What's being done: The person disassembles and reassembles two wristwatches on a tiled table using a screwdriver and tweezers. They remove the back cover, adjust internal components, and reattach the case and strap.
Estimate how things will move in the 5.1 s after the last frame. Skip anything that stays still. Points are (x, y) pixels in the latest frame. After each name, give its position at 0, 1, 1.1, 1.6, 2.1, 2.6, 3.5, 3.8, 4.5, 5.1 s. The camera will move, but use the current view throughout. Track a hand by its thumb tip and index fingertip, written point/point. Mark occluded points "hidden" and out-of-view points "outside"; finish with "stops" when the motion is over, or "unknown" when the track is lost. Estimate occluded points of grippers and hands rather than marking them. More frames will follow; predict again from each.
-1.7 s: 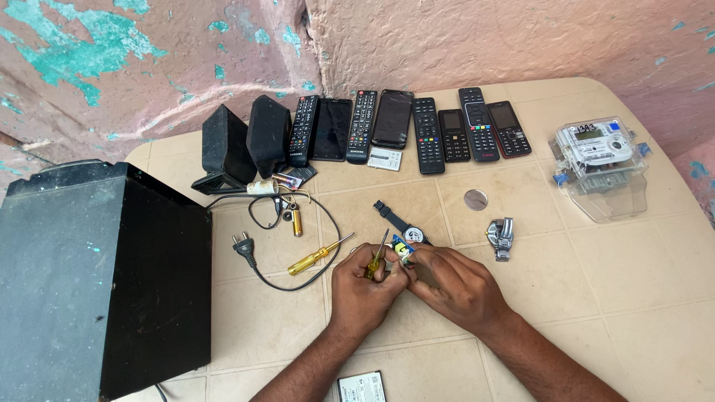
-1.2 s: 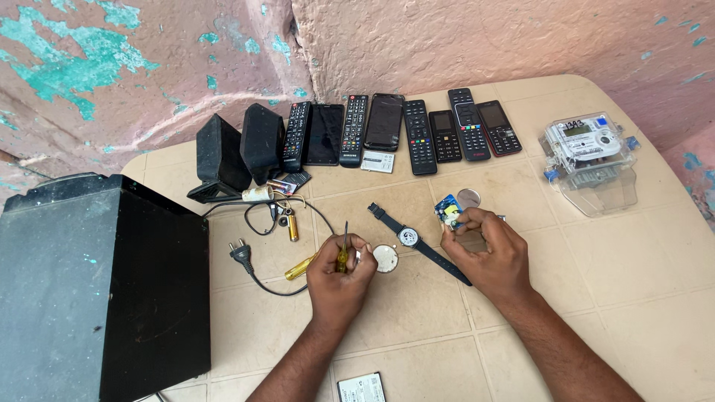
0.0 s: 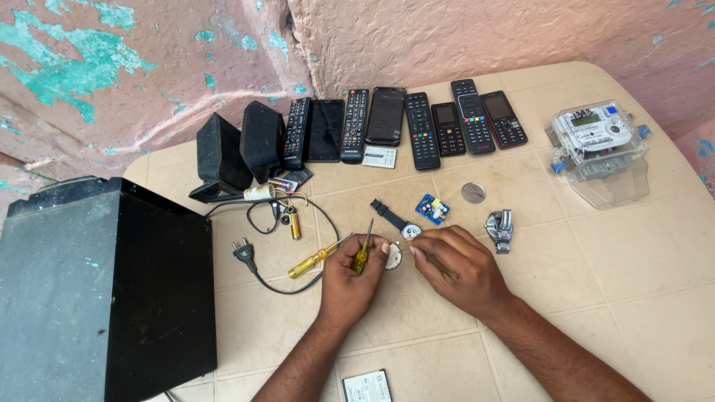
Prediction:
small yellow-handled screwdriver: (363, 251) (338, 225) (330, 222) (325, 225) (325, 226) (358, 244) (367, 241) (365, 242) (356, 241) (368, 245)
left hand: (386, 248)/(388, 246) (337, 225)/(330, 210) (333, 221)/(330, 218) (334, 222)/(331, 218) (335, 222)/(332, 220) (363, 237)/(366, 241) (368, 233)/(374, 239) (366, 234)/(372, 240) (361, 237)/(363, 236) (377, 245)/(371, 237)
right hand: (415, 255)/(414, 243) (410, 276)/(399, 258) (409, 270)/(399, 252) (386, 253)/(378, 231) (388, 231)/(387, 221) (430, 242)/(414, 242) (429, 248)/(413, 250) (428, 250)/(413, 252) (430, 257)/(424, 246) (497, 232)/(526, 219)

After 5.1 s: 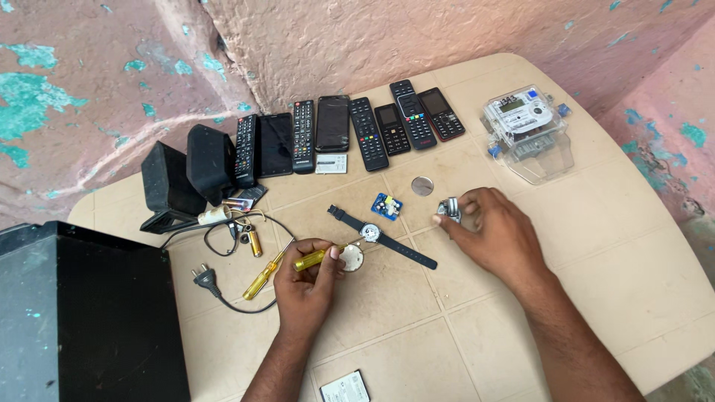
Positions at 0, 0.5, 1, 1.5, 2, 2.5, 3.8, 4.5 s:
small yellow-handled screwdriver: (325, 255) (330, 258) (325, 263) (363, 274) (342, 267) stops
silver metal-band wristwatch: (449, 210) (438, 221) (387, 267) (384, 270) (379, 273) (386, 268) (382, 272) (377, 273)
dark metal tweezers: hidden (441, 199) (390, 238) (381, 248) (385, 246) hidden (458, 297) (387, 261)
left hand: (334, 253)/(328, 247) (339, 257)/(334, 250) (331, 257)/(333, 261) (381, 285)/(374, 259) (359, 277)/(355, 260) (369, 276)/(353, 263) (368, 273)/(355, 274) (368, 269)/(355, 273)
right hand: (443, 222)/(468, 205) (446, 213)/(450, 201) (401, 253)/(397, 234) (391, 260)/(386, 242) (395, 267)/(391, 246) (415, 263)/(416, 252) (446, 309)/(444, 293) (380, 286)/(380, 270)

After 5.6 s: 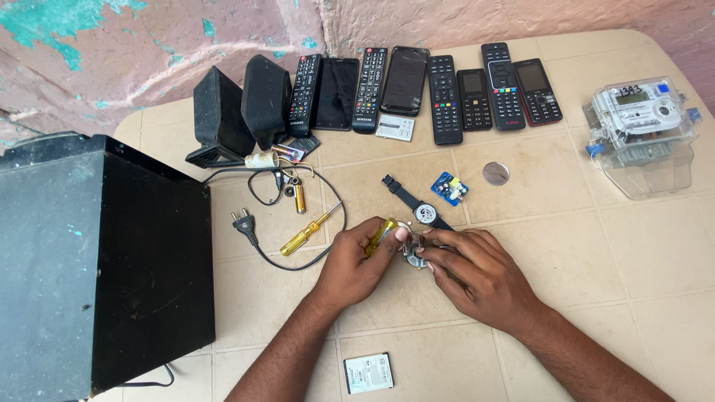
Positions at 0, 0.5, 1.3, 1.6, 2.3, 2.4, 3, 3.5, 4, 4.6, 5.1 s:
small yellow-handled screwdriver: (380, 237) (344, 226) (365, 225) (366, 225) (386, 235) (387, 235) (394, 255) (405, 258) (402, 261) (382, 242) (381, 242)
silver metal-band wristwatch: (414, 251) (416, 249) (417, 254) (416, 253) (415, 253) (414, 254) (420, 254) (428, 259) (427, 258) (423, 253) (419, 252)
left hand: (402, 233)/(400, 245) (344, 215)/(355, 214) (373, 218)/(376, 218) (375, 218)/(378, 218) (398, 241)/(392, 227) (398, 240)/(393, 228) (407, 265)/(401, 251) (407, 267)/(402, 249) (406, 268)/(407, 253) (386, 232)/(390, 235) (386, 230)/(384, 235)
right hand: (432, 271)/(424, 253) (429, 278)/(421, 239) (445, 279)/(433, 257) (444, 279)/(431, 258) (442, 281)/(431, 260) (442, 281)/(431, 260) (432, 280)/(420, 249) (429, 281)/(416, 240) stops

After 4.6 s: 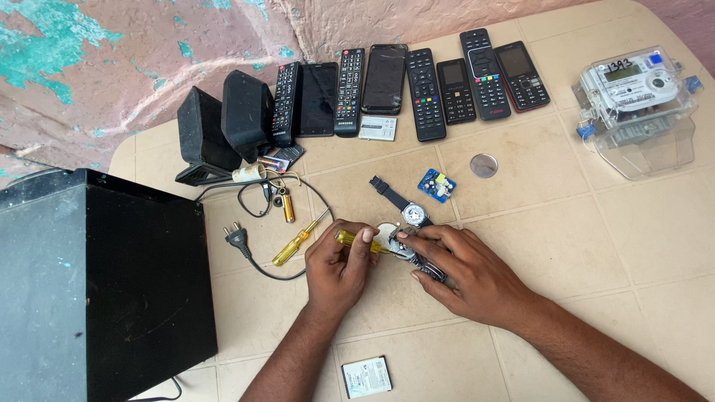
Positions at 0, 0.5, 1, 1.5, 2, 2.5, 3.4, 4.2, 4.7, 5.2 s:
right hand: (418, 280)/(401, 239) (416, 281)/(401, 239) (417, 281)/(402, 240) (414, 273)/(405, 241) (413, 273)/(417, 249) (423, 268)/(421, 249) (430, 268)/(419, 251) (430, 269)/(414, 253) (427, 270)/(417, 255) (421, 259)/(417, 240)

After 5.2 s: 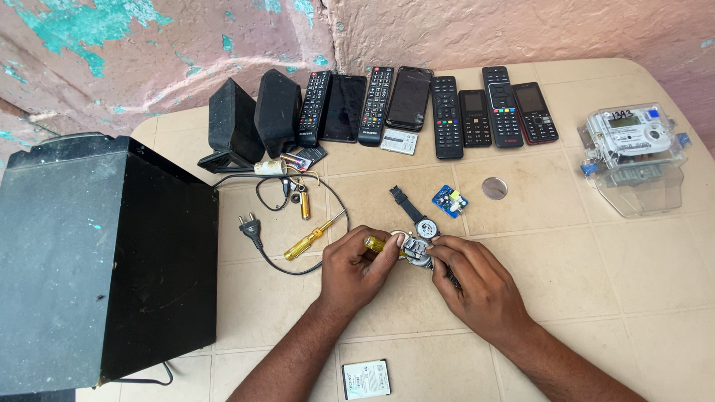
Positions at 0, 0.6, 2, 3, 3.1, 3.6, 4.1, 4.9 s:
right hand: (434, 269)/(434, 250) (443, 267)/(437, 255) (432, 272)/(425, 237) stops

